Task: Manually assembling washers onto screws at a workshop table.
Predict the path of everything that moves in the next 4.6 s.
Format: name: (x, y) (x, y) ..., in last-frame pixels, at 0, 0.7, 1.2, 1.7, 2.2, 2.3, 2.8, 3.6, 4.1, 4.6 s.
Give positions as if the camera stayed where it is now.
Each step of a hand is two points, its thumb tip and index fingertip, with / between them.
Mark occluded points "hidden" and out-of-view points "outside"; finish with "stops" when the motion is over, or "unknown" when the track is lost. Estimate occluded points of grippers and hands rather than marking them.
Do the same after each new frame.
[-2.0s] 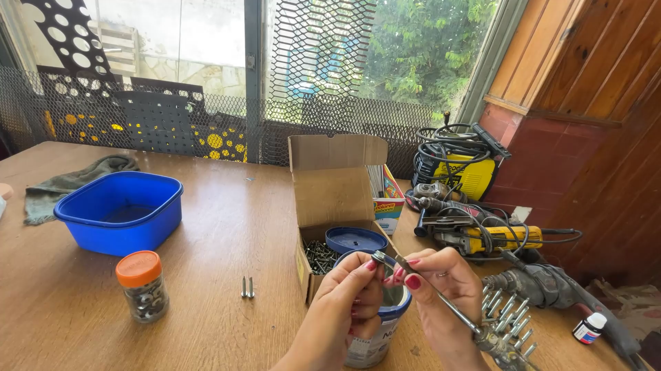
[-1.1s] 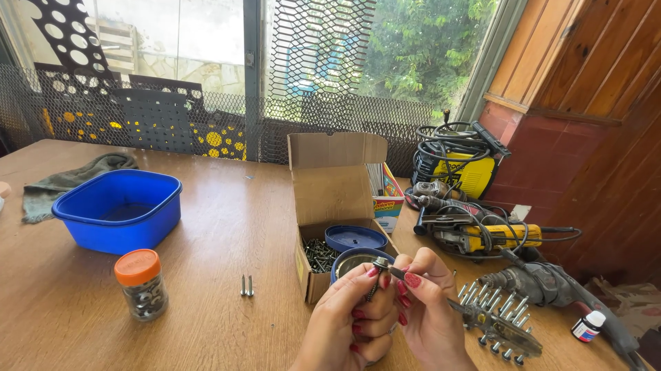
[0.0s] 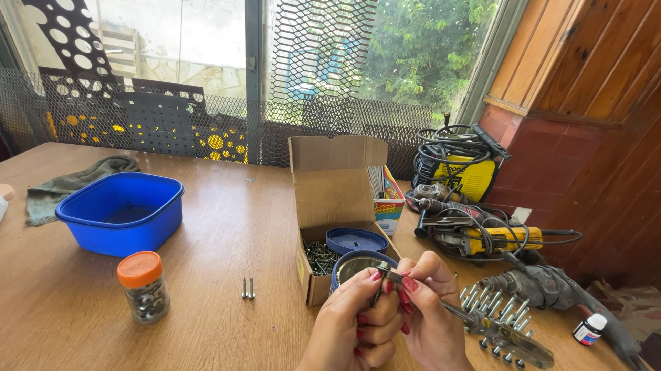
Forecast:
flathead screwdriver: (472, 321) (472, 322) (473, 322) (475, 324) (473, 324) (471, 323) (471, 324) (463, 340) (474, 339) (465, 343)
left hand: (380, 274)/(373, 295) (382, 274)/(376, 297) (380, 274)/(380, 294) (385, 276)/(375, 299) (387, 276)/(381, 295) (387, 276)/(381, 294) (384, 273)/(386, 290) stops
right hand: (408, 281)/(414, 287) (410, 282)/(414, 287) (413, 282)/(416, 288) (414, 284)/(417, 289) (414, 282)/(418, 288) (413, 284)/(416, 288) (415, 282)/(420, 288) (434, 288)/(445, 294) (441, 288)/(446, 294) (429, 293)/(439, 298)

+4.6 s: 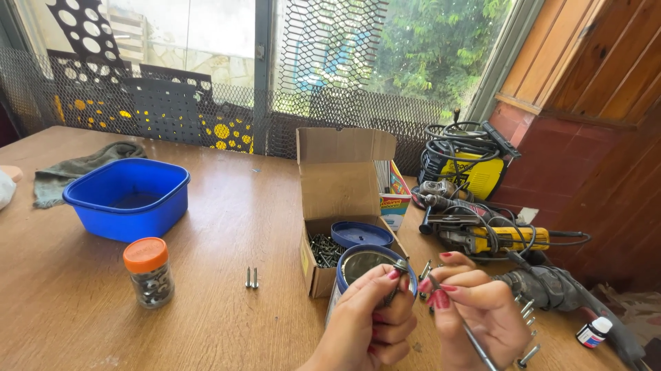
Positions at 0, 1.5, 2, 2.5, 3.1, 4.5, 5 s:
flathead screwdriver: (476, 344) (302, 361) hidden hidden hidden hidden hidden
hex-head screw with washer: (396, 280) (263, 225) (347, 251) (391, 260) (393, 254) hidden hidden
left hand: (400, 274)/(395, 291) (259, 224)/(277, 228) (346, 244)/(353, 242) (391, 268)/(388, 263) (381, 256)/(387, 231) (411, 288)/(412, 275) (412, 293)/(412, 275)
right hand: (440, 292)/(451, 298) (347, 365)/(359, 368) unknown

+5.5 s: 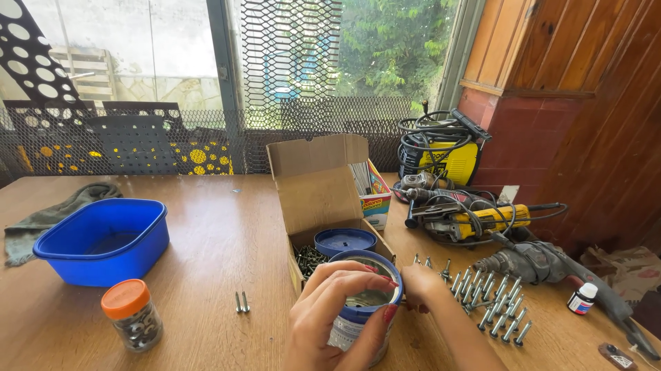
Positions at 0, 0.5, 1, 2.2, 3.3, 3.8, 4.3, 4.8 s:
hex-head screw with washer: (408, 290) (408, 282) (408, 275) (396, 279) (386, 278) (359, 259) (359, 257) (364, 261)
left hand: (391, 301)/(387, 285) (382, 298)/(377, 274) (387, 283)/(387, 275) (400, 296)/(402, 331) (396, 302)/(382, 321) (362, 273)/(360, 268) (362, 269)/(363, 265) (365, 269)/(368, 272)
right hand: (415, 308)/(411, 303) (409, 291)/(409, 290) (390, 279)/(390, 273) (400, 280)/(386, 281) (387, 275)/(376, 272) (368, 273)/(357, 265) (354, 287)/(345, 282) (353, 293)/(352, 288)

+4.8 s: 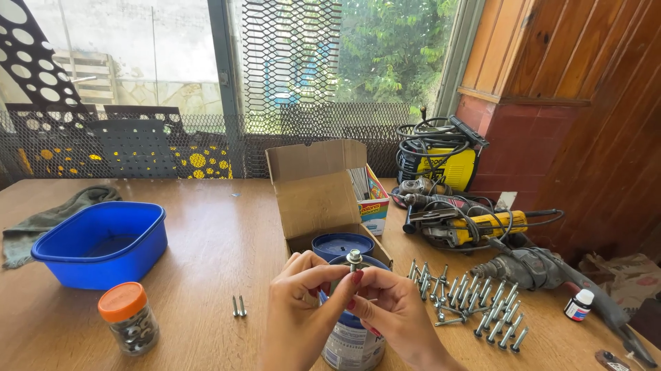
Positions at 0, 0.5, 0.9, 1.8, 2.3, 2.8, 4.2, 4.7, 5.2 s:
hex-head screw with washer: (354, 266) (346, 267) (350, 265) (358, 269) (368, 274) hidden hidden hidden hidden
left hand: (357, 274)/(360, 277) (351, 269)/(354, 269) (353, 271)/(356, 268) (358, 276)/(360, 272) (361, 277)/(364, 269) (368, 283)/(371, 270) (375, 289)/(379, 280) (377, 290)/(382, 281) (382, 290)/(383, 274)
right hand: (346, 297)/(345, 292) (340, 304)/(345, 297) (341, 299)/(342, 291) (347, 304)/(348, 304) (359, 295)/(368, 295) (373, 287)/(363, 290) (416, 281)/(415, 272) (417, 284)/(411, 281) (430, 247)/(429, 237)

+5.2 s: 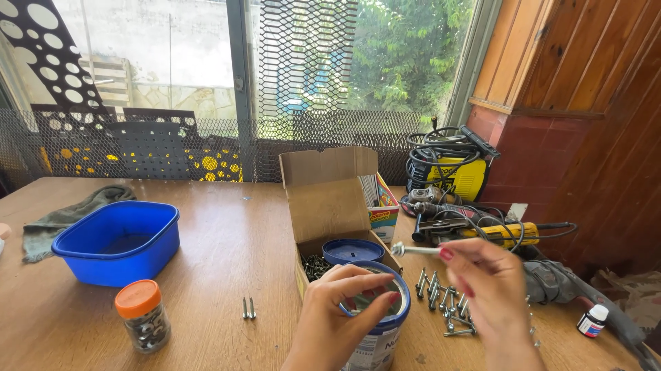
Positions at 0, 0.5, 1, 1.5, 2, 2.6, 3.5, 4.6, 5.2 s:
hex-head screw with washer: (418, 249) (373, 280) (375, 289) (378, 286) (390, 294) (400, 297) (381, 284) (376, 301) (377, 302)
left hand: (397, 295)/(397, 279) (380, 282)/(378, 269) (382, 282)/(385, 278) (386, 283)/(386, 277) (397, 296)/(401, 283) (398, 299)/(417, 290) (387, 289)/(388, 282) (384, 290)/(389, 289) (384, 290)/(392, 287)
right hand: (443, 254)/(442, 245) (383, 295)/(380, 296) (377, 307)/(369, 297) (374, 312)/(371, 300) (380, 301)/(381, 289) (409, 284)/(399, 278) (374, 314)/(367, 310) (380, 320)/(360, 309) (378, 322)/(365, 312)

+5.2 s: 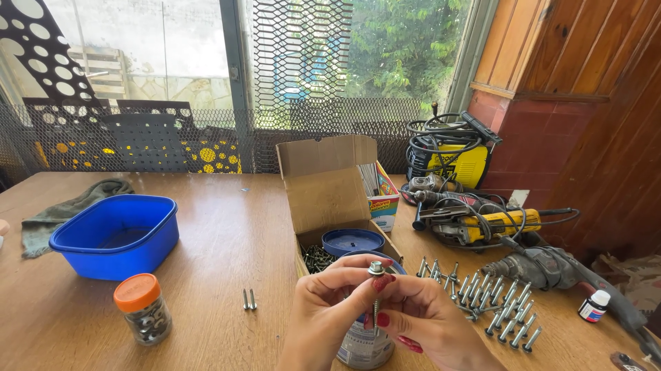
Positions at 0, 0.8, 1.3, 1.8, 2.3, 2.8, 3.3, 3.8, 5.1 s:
hex-head screw with washer: (376, 294) (374, 291) (379, 284) (382, 282) (379, 282) (396, 293) hidden hidden hidden
left hand: (382, 282)/(391, 279) (379, 278)/(387, 274) (384, 282)/(393, 276) (388, 285)/(396, 280) (395, 291)/(395, 279) (405, 303)/(417, 299) (399, 300)/(392, 256) (399, 303)/(397, 270) (394, 303)/(389, 272)
right hand: (377, 314)/(364, 303) (381, 306)/(364, 293) (380, 307)/(372, 300) (374, 311)/(388, 301) (383, 290)/(397, 294) (391, 287)/(397, 293) (378, 272)/(381, 266) (377, 282)/(376, 285) (435, 284)/(435, 279)

